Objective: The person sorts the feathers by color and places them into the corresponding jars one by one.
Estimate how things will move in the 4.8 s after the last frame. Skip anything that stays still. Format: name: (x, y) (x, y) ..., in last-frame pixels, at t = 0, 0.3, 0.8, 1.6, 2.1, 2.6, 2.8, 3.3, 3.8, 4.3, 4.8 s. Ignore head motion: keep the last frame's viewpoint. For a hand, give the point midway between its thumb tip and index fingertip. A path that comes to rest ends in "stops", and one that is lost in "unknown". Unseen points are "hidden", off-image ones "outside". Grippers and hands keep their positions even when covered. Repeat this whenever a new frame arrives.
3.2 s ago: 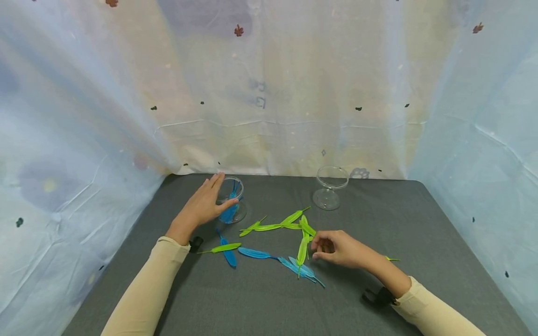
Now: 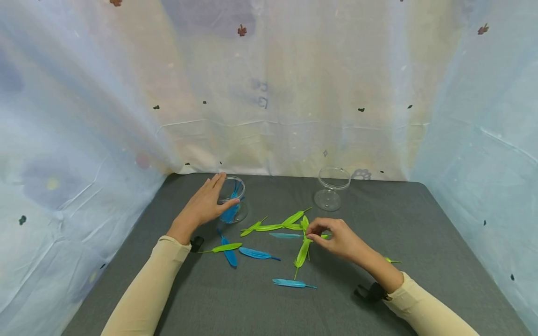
pale blue feather: (287, 236) (285, 229) (276, 202) (259, 184) (245, 185) (238, 185) (235, 187) hidden hidden hidden hidden
right hand: (305, 240) (301, 231) (295, 204) (273, 184) (258, 183) (250, 183) (245, 184) (246, 185) (254, 198) (260, 220) (268, 239)

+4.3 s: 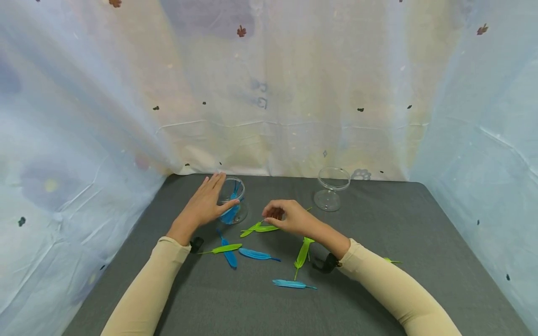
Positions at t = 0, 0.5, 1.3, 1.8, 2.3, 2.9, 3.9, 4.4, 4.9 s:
broad blue feather: (256, 254) (256, 254) (256, 254) (256, 255) (256, 256) (258, 255) (267, 253) (269, 243) (271, 224)
right hand: (260, 221) (268, 240) (272, 259) (274, 261) (274, 262) (277, 256) (278, 242) (281, 230) (288, 216)

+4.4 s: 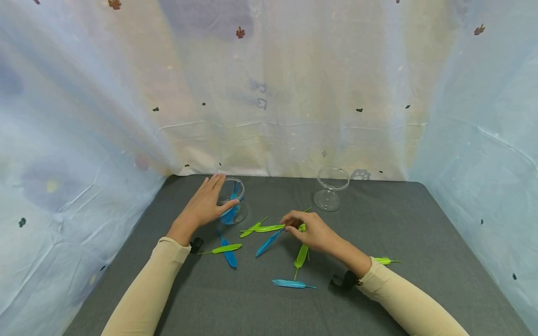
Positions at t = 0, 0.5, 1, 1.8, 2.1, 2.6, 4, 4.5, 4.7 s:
broad blue feather: (269, 243) (271, 223) (269, 202) (259, 182) (252, 182) (243, 183) hidden hidden hidden
right hand: (280, 230) (288, 216) (287, 196) (273, 176) (266, 175) (255, 176) (264, 193) (279, 208) (285, 213)

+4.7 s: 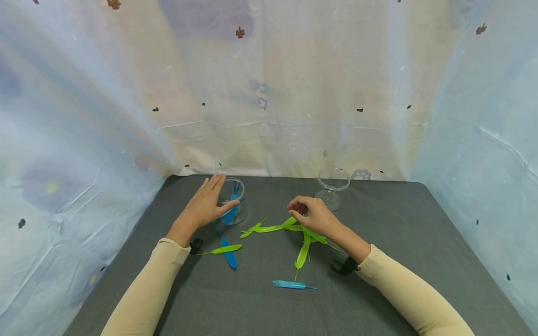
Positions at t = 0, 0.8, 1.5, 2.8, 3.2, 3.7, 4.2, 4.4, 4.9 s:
light blue feather: (291, 285) (291, 285) (291, 285) (291, 286) (292, 286) (292, 276) (292, 271) (292, 267) (291, 245)
right hand: (285, 214) (300, 247) (307, 280) (309, 290) (310, 288) (310, 281) (304, 265) (303, 260) (304, 242)

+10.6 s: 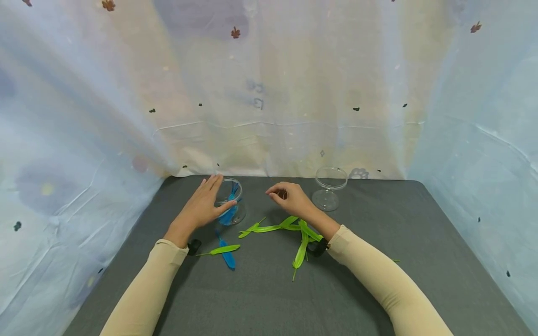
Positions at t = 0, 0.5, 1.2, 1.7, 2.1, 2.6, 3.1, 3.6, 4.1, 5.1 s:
deep blue feather: (227, 256) (227, 256) (227, 256) (227, 256) (227, 256) (227, 256) (227, 256) (228, 256) (235, 243) (214, 230)
left hand: (225, 189) (223, 187) (218, 182) (202, 180) (199, 205) (208, 231) (212, 235) (212, 236) (210, 235) (188, 216)
right hand: (264, 196) (260, 191) (242, 186) (231, 186) unknown

